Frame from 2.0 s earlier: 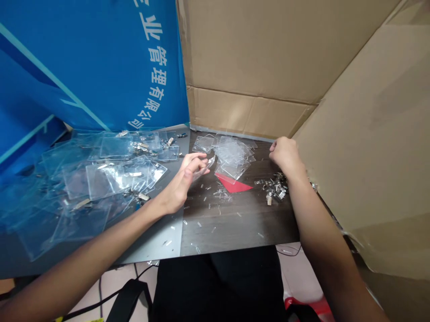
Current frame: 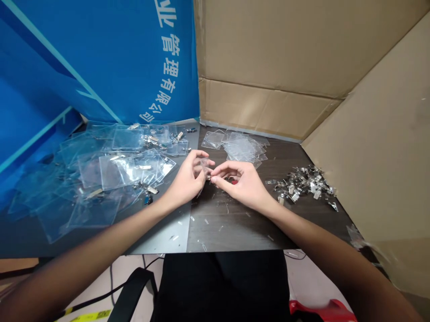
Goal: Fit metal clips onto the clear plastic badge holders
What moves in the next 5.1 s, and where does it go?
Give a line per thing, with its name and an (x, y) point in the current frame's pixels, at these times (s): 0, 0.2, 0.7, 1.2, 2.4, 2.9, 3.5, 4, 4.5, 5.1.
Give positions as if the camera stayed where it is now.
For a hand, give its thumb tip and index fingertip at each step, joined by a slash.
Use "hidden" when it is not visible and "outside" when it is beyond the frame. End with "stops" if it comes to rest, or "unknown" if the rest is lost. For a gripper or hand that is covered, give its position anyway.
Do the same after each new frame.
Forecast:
clear plastic badge holder: (203, 174) (204, 177) (204, 179) (206, 172) (201, 169) (203, 169) (204, 168) (204, 163) (112, 117) hidden
metal badge clip: (212, 177) (211, 178) (211, 181) (208, 183) (215, 181) (216, 181) (217, 178) (218, 171) (132, 125) hidden
left hand: (213, 171)/(208, 159) (211, 172)/(207, 159) (207, 175)/(207, 160) (206, 170)/(207, 156) (198, 174)/(198, 156) (197, 174)/(198, 154) (197, 173)/(202, 154) (201, 171)/(203, 149) (133, 127)/(122, 113) (189, 145)/(189, 135)
right hand: (211, 180)/(211, 178) (213, 182)/(212, 181) (211, 186)/(211, 182) (201, 191)/(209, 188) (208, 187)/(200, 181) (209, 184)/(199, 181) (214, 181)/(204, 180) (216, 176)/(206, 165) (231, 155)/(230, 139) (236, 150)/(231, 152)

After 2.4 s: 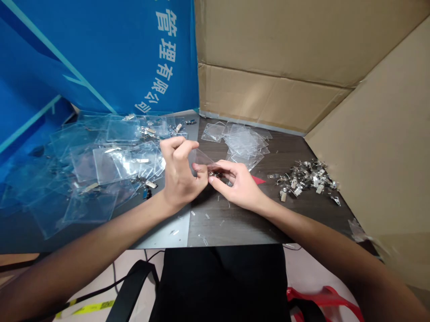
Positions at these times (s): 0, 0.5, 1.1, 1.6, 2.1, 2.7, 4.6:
clear plastic badge holder: (202, 162) (203, 162) (204, 162) (204, 156) (103, 105) hidden hidden
metal badge clip: (216, 175) (217, 175) (217, 171) (219, 164) (125, 114) hidden hidden
clear plastic badge holder: hidden hidden hidden hidden hidden (236, 141) (210, 158)
left hand: (198, 167)/(198, 148) (197, 167)/(198, 146) (197, 167)/(203, 146) (201, 164)/(203, 141) (126, 116)/(114, 101) (188, 136)/(188, 126) (212, 167)/(211, 155)
right hand: (209, 182)/(200, 175) (210, 179)/(199, 175) (215, 175)/(205, 174) (217, 170)/(206, 158) (232, 148)/(231, 132) (238, 142)/(232, 145) (295, 157)/(294, 150)

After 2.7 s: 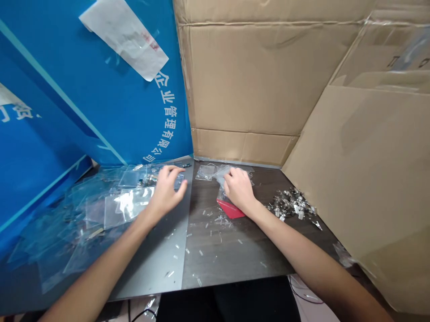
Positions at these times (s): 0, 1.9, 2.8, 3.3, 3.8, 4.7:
clear plastic badge holder: (225, 179) (203, 196) (204, 199) (201, 198) (204, 198) (205, 207)
metal badge clip: hidden hidden hidden (253, 175) (220, 197) (210, 202)
left hand: (185, 180)/(186, 172) (205, 204)/(204, 193) (208, 204)/(204, 191) (205, 193)/(209, 191) (210, 198)/(209, 191) (211, 202)/(208, 190)
right hand: (226, 180)/(223, 183) (279, 188)/(277, 182) (279, 185)/(280, 181) (256, 171)/(248, 167) (224, 194)/(210, 191) (206, 206)/(209, 204)

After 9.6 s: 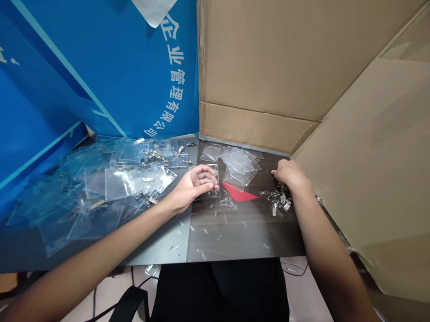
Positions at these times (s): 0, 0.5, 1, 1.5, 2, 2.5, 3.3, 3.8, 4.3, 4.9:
metal badge clip: hidden hidden hidden hidden (257, 172) (225, 185) (221, 185) (217, 185) (216, 185) (220, 184)
left hand: (219, 186)/(213, 176) (219, 185)/(215, 178) (213, 182)/(203, 167) (210, 184)/(210, 166) (213, 183)/(212, 167) (216, 180)/(215, 176) (212, 177)/(207, 174) (215, 184)/(203, 168) (217, 185)/(203, 165) (217, 186)/(199, 157)
right hand: (273, 171)/(278, 169) (284, 178)/(282, 171) (283, 175)/(281, 171) (282, 175)/(275, 170) (263, 172)/(254, 170) (228, 185)/(217, 182) (218, 185)/(215, 183) (216, 187)/(217, 185) (214, 190)/(215, 182) (215, 189)/(213, 178)

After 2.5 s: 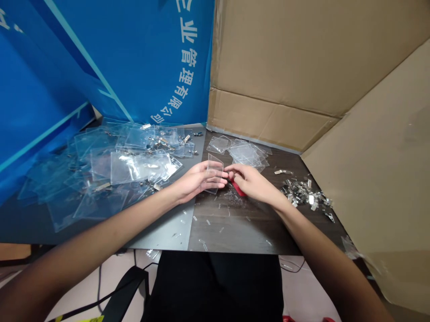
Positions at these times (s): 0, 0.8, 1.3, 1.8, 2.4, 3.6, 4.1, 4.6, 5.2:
clear plastic badge holder: (214, 174) (211, 172) (213, 174) (214, 173) (212, 164) (215, 166) hidden hidden hidden
metal badge clip: (230, 178) (226, 177) (223, 177) (222, 177) (227, 176) (229, 176) hidden hidden hidden
left hand: (222, 171)/(221, 167) (217, 168)/(212, 165) (221, 175)/(209, 159) (223, 176)/(209, 155) (223, 177)/(206, 146) (226, 180)/(213, 151) unknown
right hand: (234, 178)/(223, 174) (223, 177)/(221, 175) (221, 179)/(223, 176) (220, 181)/(221, 174) (221, 181)/(220, 169) (223, 179)/(222, 176) (238, 167)/(239, 155) (242, 167)/(242, 160) (252, 159)/(246, 158)

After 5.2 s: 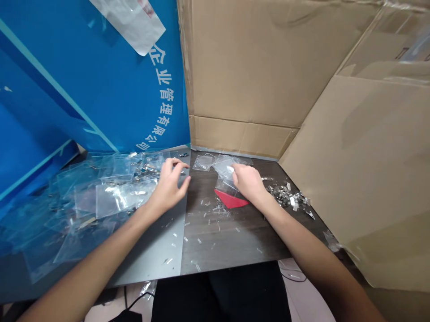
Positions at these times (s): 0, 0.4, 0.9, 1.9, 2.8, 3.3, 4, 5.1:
clear plastic badge holder: (228, 178) (213, 197) (210, 191) (203, 199) (202, 187) (207, 189) (211, 193) (197, 192)
metal badge clip: (267, 179) (267, 179) (260, 180) (230, 170) (218, 184) (213, 190) (211, 195) (208, 186)
left hand: (188, 175)/(188, 168) (205, 191)/(207, 179) (207, 192)/(202, 187) (202, 193)/(207, 182) (204, 186)/(192, 176) (207, 190)/(207, 182) (213, 200)/(212, 185) (202, 190)/(201, 179)
right hand: (235, 173)/(230, 172) (210, 180)/(212, 181) (267, 183)/(257, 179) (223, 173)/(225, 176) (211, 187)/(214, 190) (207, 193)/(210, 199) (209, 194)/(219, 206) (208, 187)/(210, 187)

